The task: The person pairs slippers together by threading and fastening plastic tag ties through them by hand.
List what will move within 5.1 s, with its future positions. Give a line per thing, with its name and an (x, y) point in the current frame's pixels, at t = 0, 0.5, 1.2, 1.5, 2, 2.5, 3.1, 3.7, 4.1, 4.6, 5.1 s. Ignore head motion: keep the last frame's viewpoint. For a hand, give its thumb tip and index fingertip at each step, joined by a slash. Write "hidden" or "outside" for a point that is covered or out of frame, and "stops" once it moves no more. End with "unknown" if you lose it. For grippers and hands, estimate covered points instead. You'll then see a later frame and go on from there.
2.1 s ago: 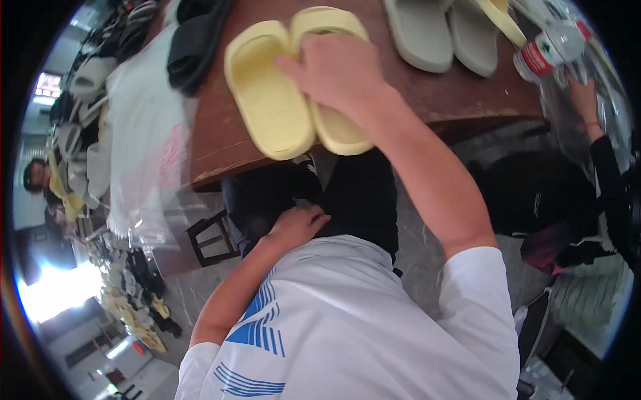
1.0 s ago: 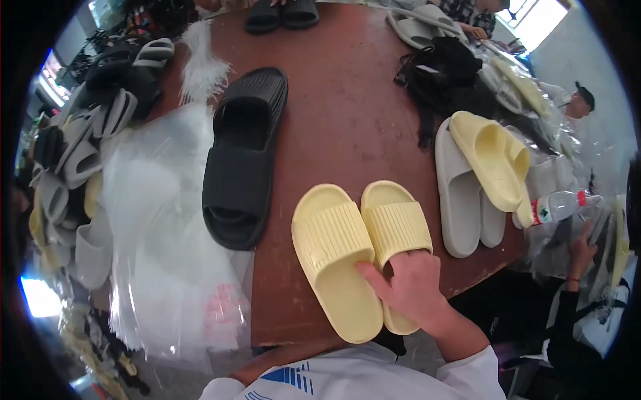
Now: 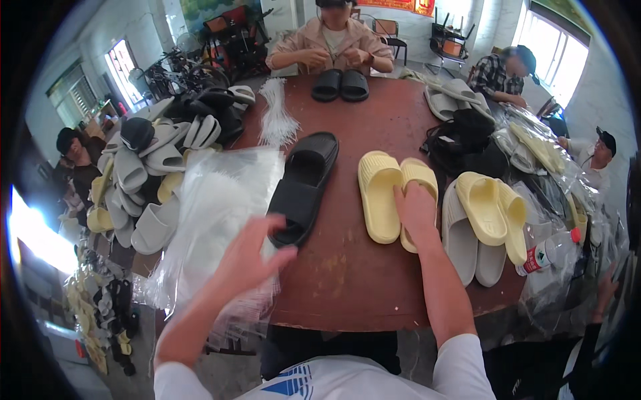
yellow slipper: (380, 196) (385, 193) (385, 193) (385, 193) (385, 193) (385, 193) (385, 193) (382, 167) (484, 148) (496, 159) (496, 159)
yellow slipper: (419, 198) (420, 191) (420, 191) (420, 191) (420, 191) (420, 191) (420, 191) (426, 157) (515, 164) (518, 173) (521, 183)
black slipper: (311, 163) (343, 174) (434, 307) (321, 329) (313, 294) (304, 280) (309, 277) stops
black slipper: (294, 207) (313, 216) (353, 284) (352, 240) stops
bundle of white plastic tag ties: hidden hidden hidden hidden hidden hidden hidden (168, 183) (133, 206) (314, 197) (422, 233)
left hand: (290, 256)/(281, 225) (304, 248)/(304, 196) (309, 277)/(320, 277) (249, 226)/(254, 214) (173, 228)/(170, 226) (197, 234)/(187, 201) (189, 215)/(191, 208) (156, 196)/(157, 193) (131, 185)/(137, 188) (324, 151)/(327, 155) (429, 207)/(426, 214)
right hand: (396, 190)/(408, 192) (345, 213)/(374, 173) (403, 270)/(413, 258) (323, 309)/(326, 295) (308, 274)/(308, 241) (315, 267)/(322, 227) (334, 257)/(345, 221) (405, 148)/(411, 143) (499, 134)/(507, 128) (465, 156)/(467, 155) (435, 258)/(440, 241)

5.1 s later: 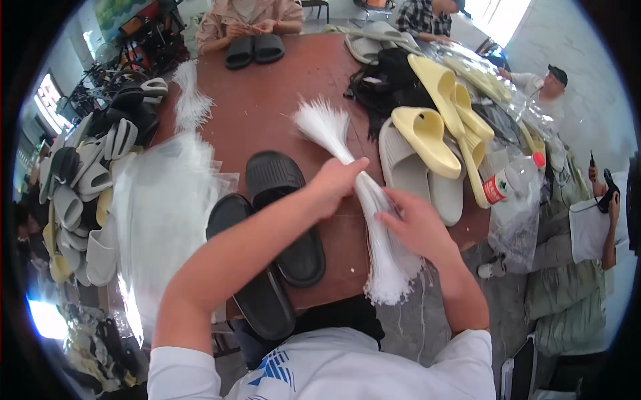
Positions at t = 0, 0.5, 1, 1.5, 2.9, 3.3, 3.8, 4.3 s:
thin plastic tag tie: hidden hidden (251, 261) (207, 253) (289, 242) (283, 244) (309, 302) (279, 236)
left hand: (362, 158)/(361, 167) (328, 255)/(346, 243) (237, 230)/(244, 222) (268, 296)/(281, 285) (223, 230)/(222, 222) (212, 230)/(213, 224) (271, 210)/(268, 211) (234, 226)/(234, 221)
right hand: (380, 216)/(383, 194) (391, 273)/(388, 244) (373, 302)/(369, 265) (298, 315)/(294, 286) (367, 262)/(364, 260) (369, 251)/(366, 252) (367, 264)/(364, 260) (317, 258)/(313, 251)

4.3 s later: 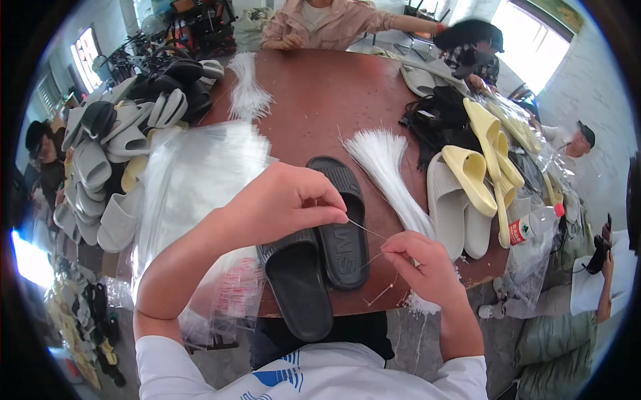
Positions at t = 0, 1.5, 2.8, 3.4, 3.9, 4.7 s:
thin plastic tag tie: (369, 232) (430, 236) hidden hidden hidden hidden
left hand: (338, 215)/(336, 210) (428, 256)/(434, 237) (185, 344)/(191, 343) (110, 317)/(106, 313) (100, 251)/(97, 237) (309, 172)/(318, 162)
right hand: (390, 258)/(388, 251) (440, 250)/(434, 251) (363, 282)/(364, 278) (409, 228)/(408, 221) (472, 183)/(471, 174) (474, 258)/(450, 256)

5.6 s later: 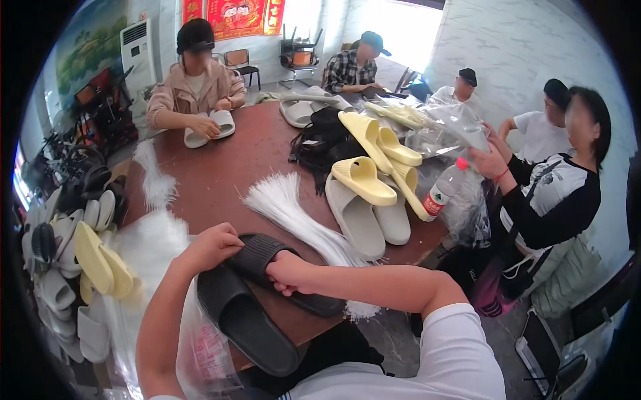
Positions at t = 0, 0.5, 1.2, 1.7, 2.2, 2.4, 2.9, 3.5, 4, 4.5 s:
black slipper: (243, 315) (243, 315) (243, 315) (243, 315) (246, 326) (240, 320) (245, 316) (247, 306) (255, 304) (255, 304)
black slipper: (280, 272) (263, 288) stops
thin plastic tag tie: (256, 255) (225, 262) (231, 273) (219, 277) (231, 312) (243, 294) (246, 290) (230, 293) (244, 294) (262, 280)
left hand: (236, 252)/(241, 248) (171, 261)/(171, 264) (188, 281)/(189, 278) (193, 287)/(193, 284) (200, 292)/(203, 297) (197, 295)/(196, 301) (200, 291)/(196, 294) (213, 280)/(203, 283) (237, 298)/(237, 285) (251, 292)/(256, 287)
right hand: (266, 271)/(267, 272) (271, 274)/(266, 270) (297, 264)/(303, 258) (282, 288)/(282, 289) (227, 321)/(219, 317) (222, 310)/(216, 305) (221, 299)/(220, 300) (228, 292)/(233, 296) (244, 295)/(251, 294) (265, 285)/(266, 287)

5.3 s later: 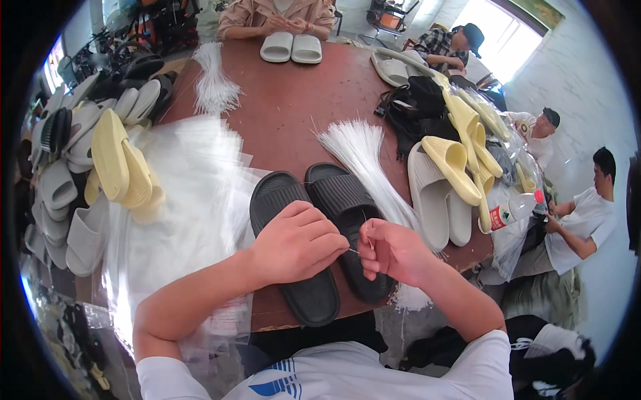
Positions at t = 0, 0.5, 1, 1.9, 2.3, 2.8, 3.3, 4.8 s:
black slipper: (294, 248) (294, 248) (294, 248) (294, 248) (299, 238) (296, 237) (313, 193) (440, 119)
black slipper: (348, 228) (348, 228) (348, 228) (348, 228) (354, 209) (352, 209) (386, 170) (477, 129)
thin plastic tag tie: (359, 240) (346, 244) (343, 247) (352, 228) (318, 225) (318, 225) hidden hidden
black slipper: hidden hidden hidden hidden hidden (118, 0) (118, 0) (51, 161)
left hand: (337, 249)/(342, 245) (326, 254)/(330, 250) (323, 259)/(325, 255) (332, 234)/(330, 222) outside unknown
right hand: (367, 230)/(369, 241) (361, 246)/(361, 246) (354, 252)/(354, 246) (357, 234)/(358, 220) (336, 266)/(328, 227) (330, 261)/(322, 221) (363, 223)/(374, 182) (487, 111)/(494, 104)

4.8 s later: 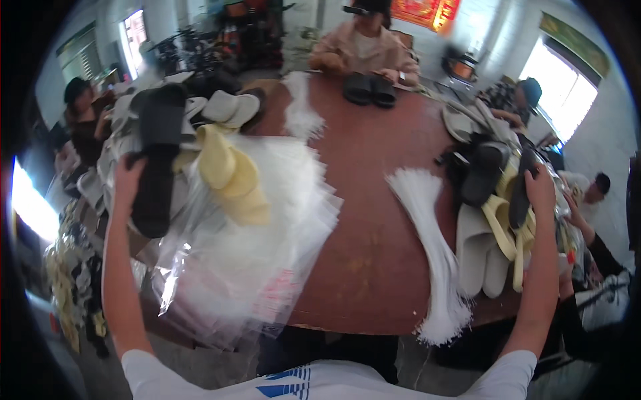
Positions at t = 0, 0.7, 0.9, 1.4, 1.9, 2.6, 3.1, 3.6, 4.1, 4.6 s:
black slipper: (162, 122) (417, 246) (436, 254) (471, 241) (512, 238) (377, 262) (376, 259) (390, 252) (393, 264) (394, 257)
black slipper: (153, 195) (342, 277) (362, 286) (395, 261) (380, 260) (406, 248) stops
thin plastic tag tie: hidden hidden hidden hidden hidden hidden hidden (467, 249) (473, 260) (513, 250)
left hand: (142, 159)/(133, 152) (389, 241)/(384, 228) (402, 264)/(398, 230) (385, 297)/(396, 229) (334, 284)/(367, 225) (330, 163)/(347, 146) (386, 239)/(387, 199) (404, 230)/(403, 199) (415, 233)/(424, 202) (498, 248)/(502, 242)
right hand: (530, 169)/(538, 163) (426, 261)/(448, 214) (444, 264)/(469, 223) (466, 252)/(492, 217) (538, 255)/(559, 230) (371, 240)/(359, 224) (460, 219)/(461, 218) (477, 253)/(480, 254) (483, 264)/(484, 264) (522, 258)/(522, 258)

